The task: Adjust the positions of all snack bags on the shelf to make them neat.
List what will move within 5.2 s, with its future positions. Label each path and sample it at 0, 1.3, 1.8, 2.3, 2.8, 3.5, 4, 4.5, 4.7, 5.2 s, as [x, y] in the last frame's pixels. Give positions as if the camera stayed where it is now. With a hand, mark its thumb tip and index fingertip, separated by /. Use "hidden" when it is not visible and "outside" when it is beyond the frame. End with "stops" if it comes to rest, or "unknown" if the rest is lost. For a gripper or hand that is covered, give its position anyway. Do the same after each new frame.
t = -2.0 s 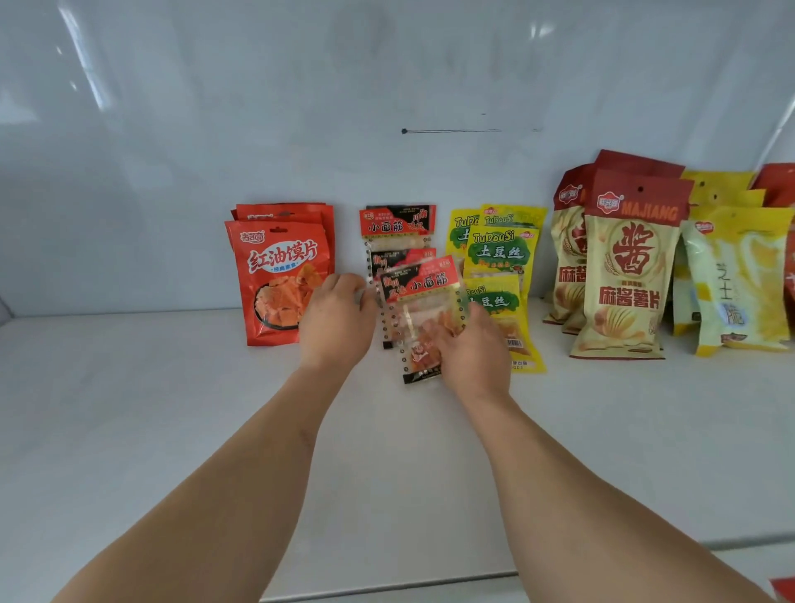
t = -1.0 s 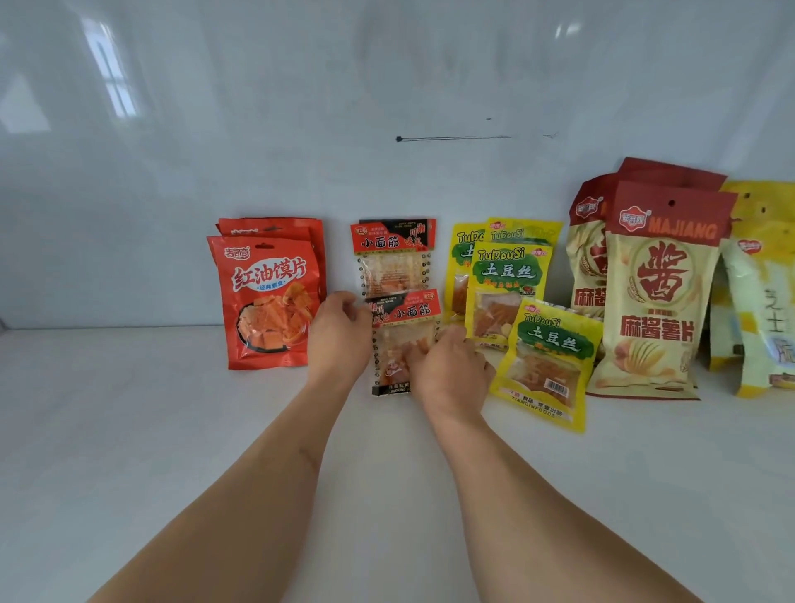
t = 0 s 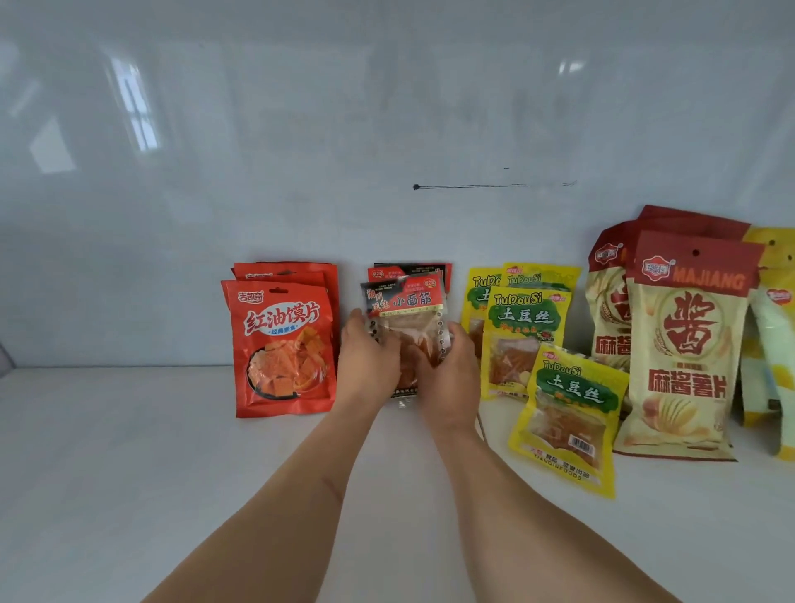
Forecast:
clear gluten snack packet with red and black top: [410, 333] [403, 332] [395, 327] stops
yellow and green shredded potato packet: [570, 419] [570, 419] [570, 419] [570, 419] [565, 426] [542, 358] [530, 342] [514, 341] [513, 341] [508, 353]
yellow and green shredded potato packet: [523, 342] [523, 342] [523, 342] [523, 342] [523, 342] [532, 310] [528, 301] [509, 316] stops
left hand: [389, 330]/[373, 312] [375, 341]/[358, 319] [374, 343]/[363, 323] [393, 357]/[383, 333] [478, 369]/[475, 349] [485, 348]/[472, 327] [488, 336]/[472, 317] [480, 319]/[485, 313] [472, 321]/[479, 319] [464, 327]/[462, 322]
right hand: [409, 344]/[442, 324] [398, 383]/[429, 344] [402, 390]/[444, 349] [444, 383]/[460, 364] [550, 423]/[565, 426] [507, 375]/[563, 350] [491, 352]/[526, 326] [487, 349]/[507, 327] [492, 348]/[521, 322] [478, 391]/[514, 339]

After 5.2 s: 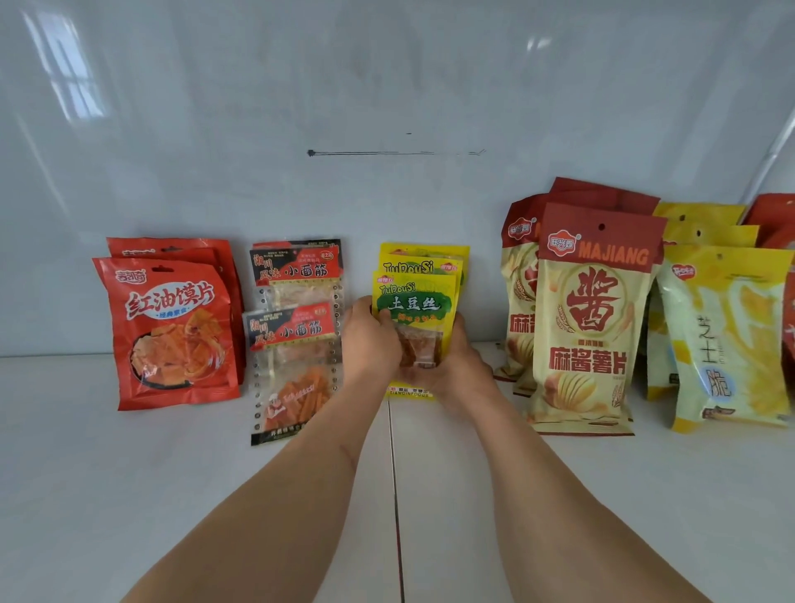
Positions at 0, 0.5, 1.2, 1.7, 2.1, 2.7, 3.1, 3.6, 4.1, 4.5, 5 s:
clear gluten snack packet with red and black top: [294, 373] [294, 373] [294, 373] [294, 373] [300, 412] [294, 401] [294, 332] [296, 320] stops
yellow and green shredded potato packet: [415, 333] [412, 318] [418, 327] [415, 350] [415, 378] stops
left hand: [378, 307]/[380, 302] [378, 300]/[381, 306] [377, 305]/[374, 301] [345, 328]/[343, 313] [276, 364]/[269, 349] [245, 397]/[232, 383] [254, 366]/[265, 359] [276, 365]/[288, 365] [280, 371]/[294, 369] [296, 368]/[309, 367] [346, 372]/[351, 371]
right hand: [388, 373]/[434, 318] [402, 361]/[445, 314] [404, 375]/[456, 339] [392, 385]/[451, 334] [314, 414]/[360, 413] [316, 418]/[338, 411] [316, 360]/[333, 367] [313, 355]/[345, 350] [318, 368]/[346, 356] [330, 363]/[354, 350] [401, 388]/[466, 389]

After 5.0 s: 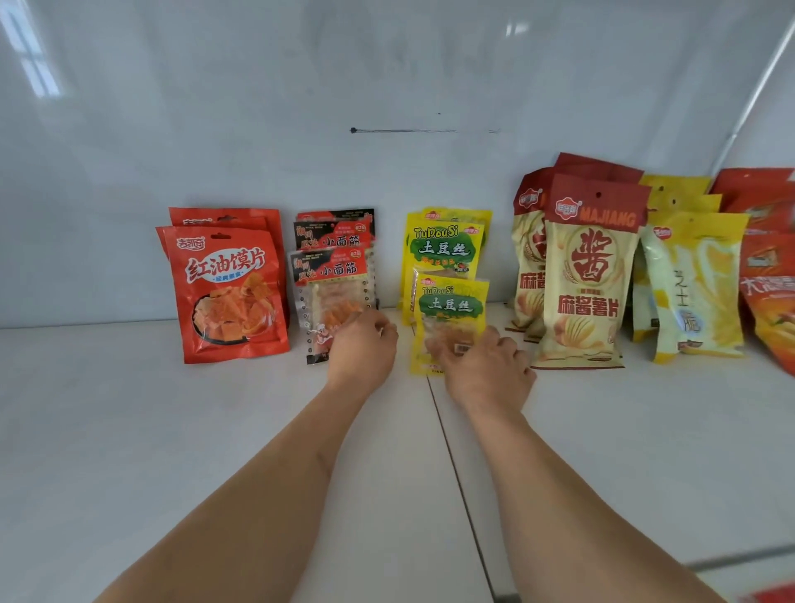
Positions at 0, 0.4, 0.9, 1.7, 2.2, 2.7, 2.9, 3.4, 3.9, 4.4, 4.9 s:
yellow and green shredded potato packet: [448, 326] [442, 298] [441, 276] [432, 283] [431, 288] [425, 327] stops
cream and maroon Majiang chip bag: [589, 272] [589, 272] [589, 272] [589, 272] [589, 272] [589, 272] [590, 272] [575, 272] [554, 269] [550, 269] [563, 269]
left hand: [387, 324]/[388, 325] [402, 316]/[404, 320] [403, 315]/[405, 311] [400, 324]/[402, 323] [400, 329]/[402, 330] [435, 314]/[444, 318] [489, 307]/[494, 307] [568, 269]/[515, 269] [574, 259]/[537, 257] [562, 258]/[525, 262] [580, 245]/[497, 243]
right hand: [435, 335]/[487, 337] [421, 329]/[482, 289] [409, 306]/[476, 273] [403, 326]/[473, 275] [409, 335]/[478, 281] [471, 339]/[510, 294] [544, 326]/[570, 296] [576, 327]/[615, 295] [549, 330]/[574, 279] [538, 328]/[559, 281] [568, 339]/[585, 279]

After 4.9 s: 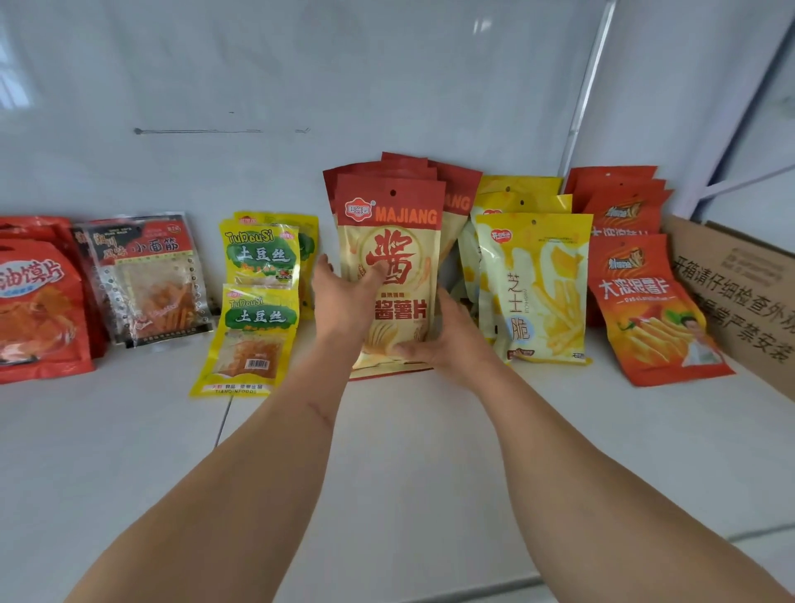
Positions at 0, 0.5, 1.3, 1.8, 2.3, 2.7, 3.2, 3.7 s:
cream and maroon Majiang chip bag: [366, 255] [362, 171] stops
yellow cheese crisp bag: [535, 288] [540, 291] [518, 280] [528, 285] [539, 288] stops
orange wavy potato chip bag: [651, 308] [651, 308] [651, 308] [651, 308] [647, 309] [626, 296] [617, 275] [609, 269]
left hand: [389, 250]/[325, 248] [527, 276]/[469, 256] [518, 259]/[478, 270] [519, 257]/[473, 264] [646, 274]/[607, 252] [618, 286]/[594, 279] [600, 263]/[584, 260] [593, 257]/[578, 259]
right hand: [383, 350]/[423, 285] [544, 326]/[583, 307] [503, 325]/[553, 288] [535, 331]/[578, 289] [654, 330]/[693, 312] [636, 325]/[667, 306] [628, 313]/[665, 285] [618, 310]/[651, 296]

